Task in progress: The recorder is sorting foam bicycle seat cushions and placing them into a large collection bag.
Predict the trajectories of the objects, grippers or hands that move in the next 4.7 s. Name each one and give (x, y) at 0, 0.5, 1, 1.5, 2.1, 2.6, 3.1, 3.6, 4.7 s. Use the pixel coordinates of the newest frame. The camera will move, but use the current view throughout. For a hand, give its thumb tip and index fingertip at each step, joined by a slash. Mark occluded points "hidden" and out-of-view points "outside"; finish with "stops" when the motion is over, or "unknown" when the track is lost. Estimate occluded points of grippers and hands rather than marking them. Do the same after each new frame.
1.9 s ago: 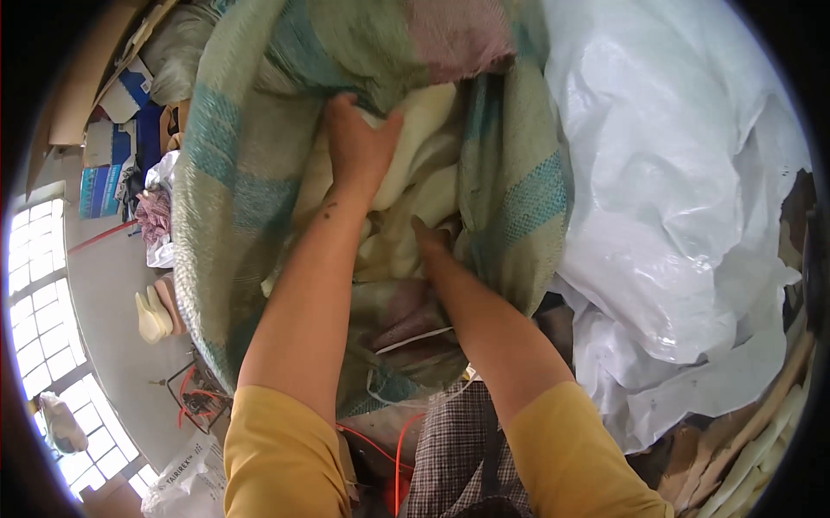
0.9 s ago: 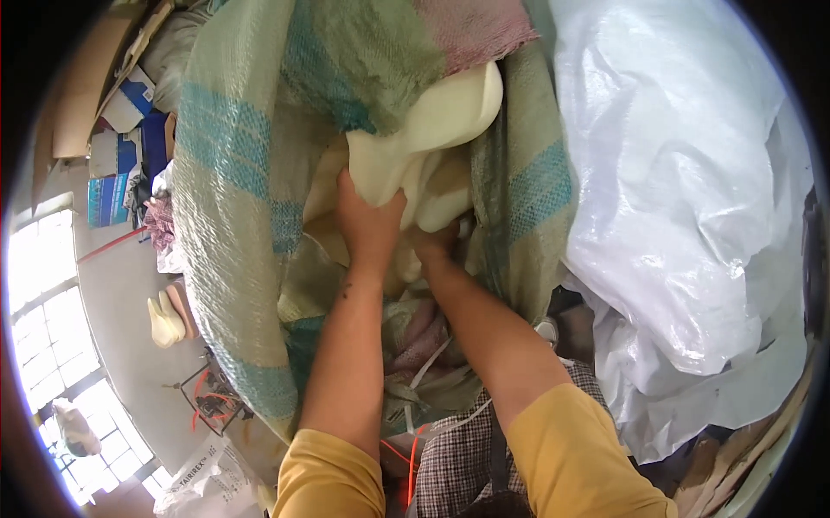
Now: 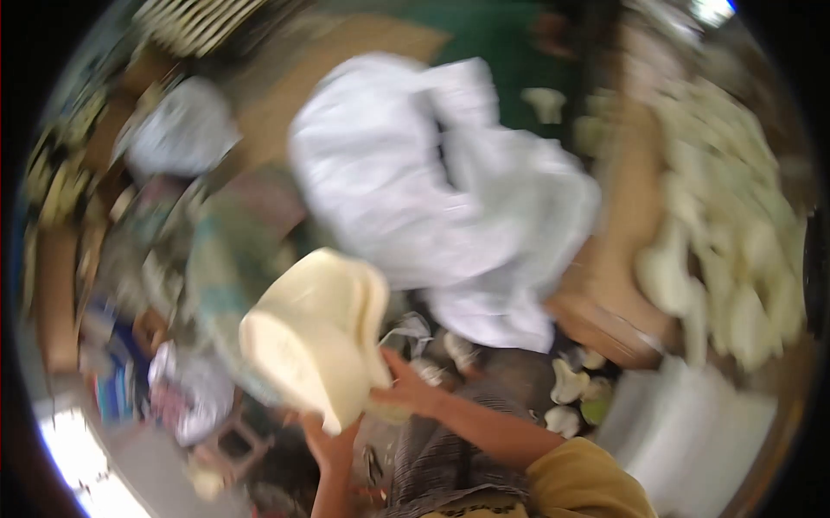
green striped woven sack: (246, 259) (246, 259) (295, 315) (274, 314) (279, 393) (317, 379) (318, 348) (312, 336) (312, 336)
bunch of foam seat cushions: (318, 337) (686, 427) (702, 483) hidden hidden hidden hidden hidden (702, 516)
bunch of foam seat cushions: hidden hidden hidden hidden (314, 396) (314, 396) (348, 354) (367, 339) (375, 317)
left hand: (355, 417)/(324, 408) (635, 478)/(673, 436) (369, 336)/(342, 315) (245, 391)/(237, 386) (241, 509)/(222, 478) (272, 486)/(268, 469) (331, 337)/(326, 329) (340, 340)/(317, 318) (410, 424)/(386, 386)
right hand: (368, 394)/(367, 348) (649, 459)/(645, 446) (693, 477)/(694, 472) (378, 338)/(402, 333) (414, 445)/(404, 429) (480, 449)/(473, 444) (367, 373)/(361, 357) (407, 350)/(418, 333) (400, 391)/(421, 352)

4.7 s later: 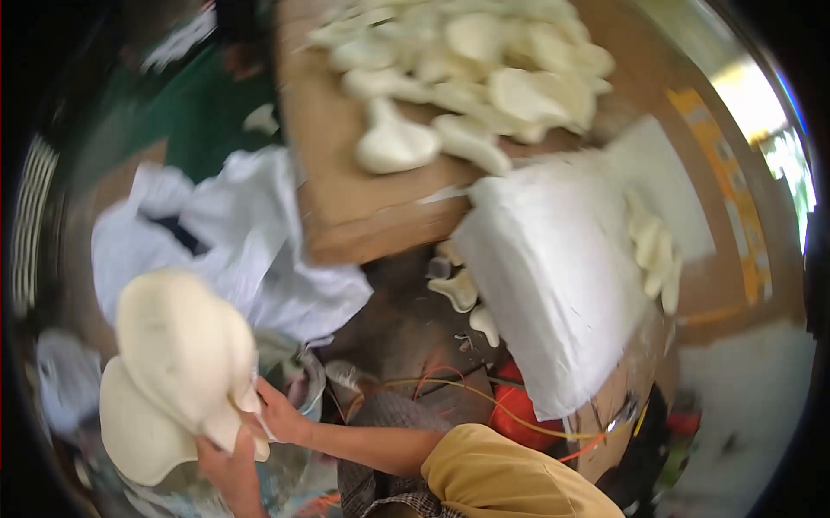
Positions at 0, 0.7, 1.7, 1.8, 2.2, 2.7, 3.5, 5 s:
green striped woven sack: (266, 414) (266, 414) (266, 414) (266, 414) (266, 414) (266, 414) (266, 414) (212, 414)
bunch of foam seat cushions: (182, 376) (656, 305) hidden hidden hidden hidden (631, 308) hidden
bunch of foam seat cushions: hidden hidden (274, 438) (275, 442) (286, 431) (293, 441) (265, 415) (584, 333)
left hand: (240, 431)/(213, 416) (271, 322)/(261, 305) (280, 448)/(264, 451) (283, 454)/(261, 454) (288, 450)/(261, 448) (291, 451)/(262, 454) (241, 418)/(211, 395) (252, 450)/(242, 447)
right hand: (244, 415)/(238, 375) (631, 288)/(631, 280) (288, 432)/(291, 422) (290, 437)/(293, 425) (289, 405)/(300, 402) (310, 443)/(306, 422) (347, 426)/(349, 386) (247, 405)/(243, 409)

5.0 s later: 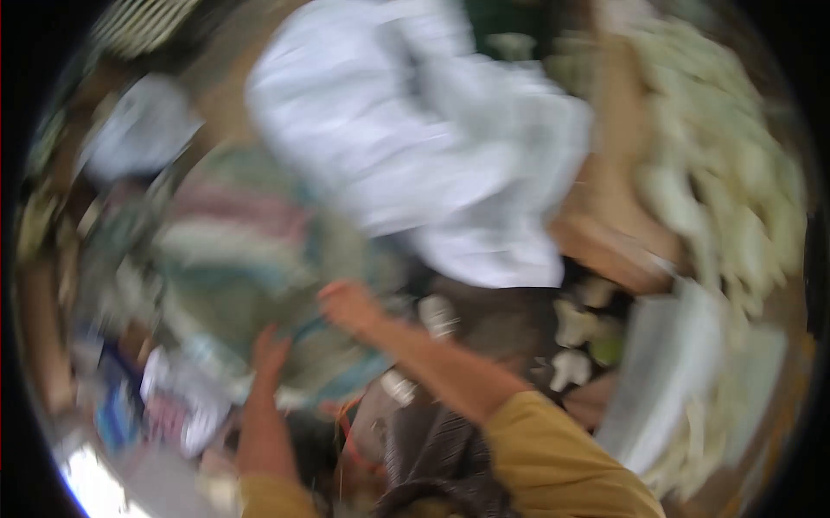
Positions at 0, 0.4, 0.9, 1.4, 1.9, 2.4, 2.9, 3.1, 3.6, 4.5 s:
green striped woven sack: (266, 272) (247, 317) (259, 320) (251, 333) (251, 320) (248, 329) (242, 316) stops
bunch of foam seat cushions: hidden hidden (260, 365) (257, 364) (235, 371) (245, 382) (229, 380) (238, 372) (297, 380) (696, 389)
left hand: (288, 338)/(275, 326) (317, 326)/(320, 321) (223, 358)/(219, 350) (188, 330)/(181, 322) (174, 354)/(161, 341) (191, 354)/(170, 336) (172, 348)/(155, 340) (176, 381)/(162, 376) (244, 401)/(226, 399) (734, 406)/(741, 391)
right hand: (331, 298)/(324, 301) (285, 475)/(274, 470) (286, 339)/(294, 331) (263, 330)/(276, 331) (266, 346)/(282, 341) (263, 356)/(274, 360) (249, 349)/(267, 351) (258, 352)/(277, 353) (318, 366)/(342, 342) (709, 438)/(706, 436)

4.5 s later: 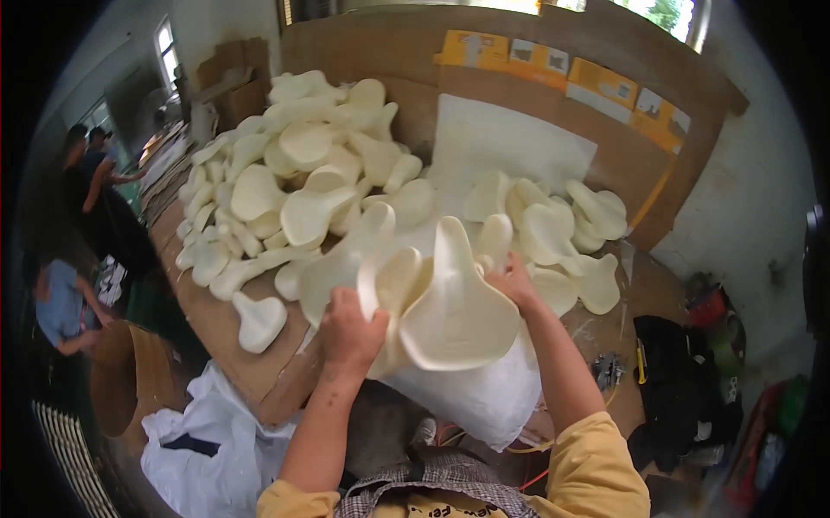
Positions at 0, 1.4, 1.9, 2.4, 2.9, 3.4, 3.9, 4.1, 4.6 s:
bunch of foam seat cushions: (428, 291) (413, 288) (488, 203) (486, 222) stops
metal spray gun: (606, 372) (606, 372) (606, 372) (606, 372) (610, 376) (619, 289) (544, 266) (517, 273) (510, 258)
cream foam seat cushion: (409, 203) (409, 203) (409, 203) (409, 203) (409, 203) (392, 181) (387, 201) (397, 204) (396, 219)
cream foam seat cushion: hidden hidden hidden (424, 288) (427, 311) stops
left hand: (376, 311)/(359, 303) (363, 277)/(350, 271) (438, 200)/(422, 193) (447, 311)/(434, 305) (411, 239)/(395, 218) (379, 201)/(366, 188) (345, 191)/(360, 200) (361, 186)/(373, 198) (367, 201)/(374, 212)
right hand: (485, 272)/(500, 256) (463, 266)/(470, 254) (563, 136)/(562, 139) (593, 385)/(608, 375) (586, 378)/(605, 366) (611, 309)/(628, 298) (553, 317)/(557, 295) (522, 330)/(521, 300) (521, 319)/(518, 282)

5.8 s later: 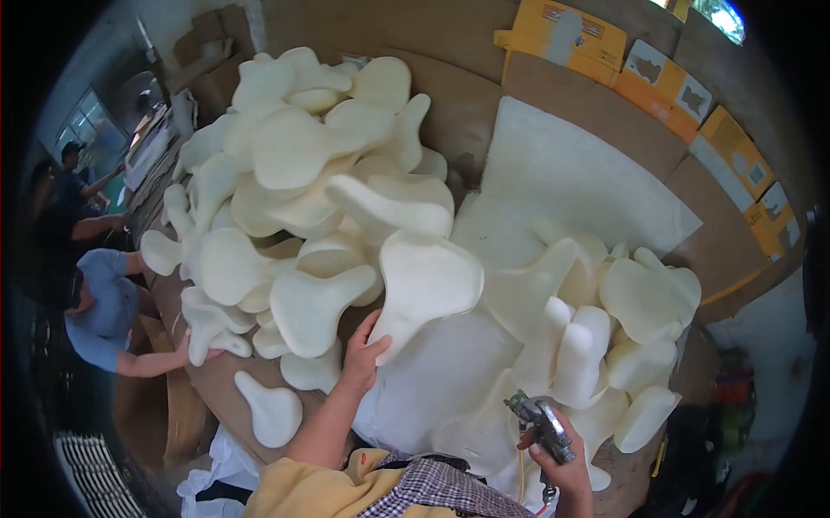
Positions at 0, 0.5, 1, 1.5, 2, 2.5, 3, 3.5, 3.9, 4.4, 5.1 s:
metal spray gun: (542, 425) (550, 475) (547, 507) outside (609, 517) outside (553, 501) (554, 496) (548, 494) (592, 511) outside
cream foam seat cushion: (425, 282) (441, 361) (438, 353) (423, 293) (248, 405) stops
cream foam seat cushion: hidden hidden hidden hidden hidden (480, 408) (476, 453) (470, 461) (473, 451) (479, 403) (465, 371)
left hand: (391, 339)/(383, 313) (411, 391)/(411, 379) (414, 355)/(402, 330) (388, 316)/(366, 286) (474, 303)/(460, 296) (459, 350)/(450, 329) (479, 470)/(468, 429) (456, 496)/(460, 459) (441, 467)/(438, 434) (455, 427)/(452, 391) (434, 394)/(427, 364)
right hand: (529, 449)/(543, 409) (535, 497)/(553, 458) outside/(553, 493) outside/(555, 512) outside/(616, 500) outside (569, 509)/(563, 499) (557, 515)/(550, 510) (551, 511)/(544, 508) outside outside

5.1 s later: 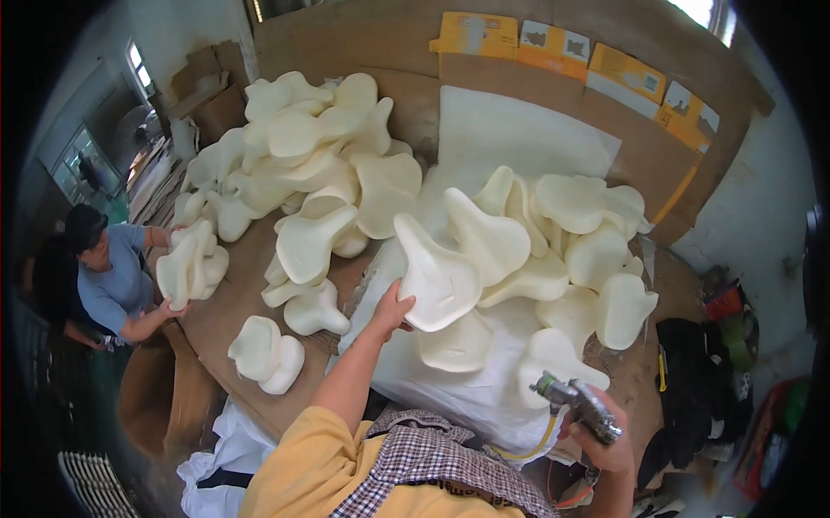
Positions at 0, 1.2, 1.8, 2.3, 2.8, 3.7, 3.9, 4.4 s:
metal spray gun: (580, 405) (566, 381) (559, 381) (568, 341) (449, 348) (573, 335) (577, 318) (563, 352)
cream foam seat cushion: (437, 276) (281, 243) stops
cream foam seat cushion: (454, 343) (405, 292) (295, 135) (295, 135) hidden hidden hidden hidden
cream foam seat cushion: (490, 240) (490, 240) (412, 256) (416, 273) (270, 143) stops
cream foam seat cushion: (493, 194) (493, 194) (493, 194) (493, 194) (493, 194) (493, 194) (474, 217) (413, 250)
left hand: (414, 300)/(406, 281) (374, 313)/(366, 292) (411, 284)/(398, 280) (398, 305)/(387, 290) (272, 301)/(267, 288) (416, 231)/(411, 215) (450, 216)/(447, 199) (403, 263)/(394, 251)
right hand: (572, 428)/(582, 384) (556, 405)/(562, 362) (552, 404)/(561, 365) (563, 365)/(564, 326) (455, 357)/(448, 360) (567, 350)/(565, 326) (577, 332)/(571, 311) (560, 368)/(560, 345)

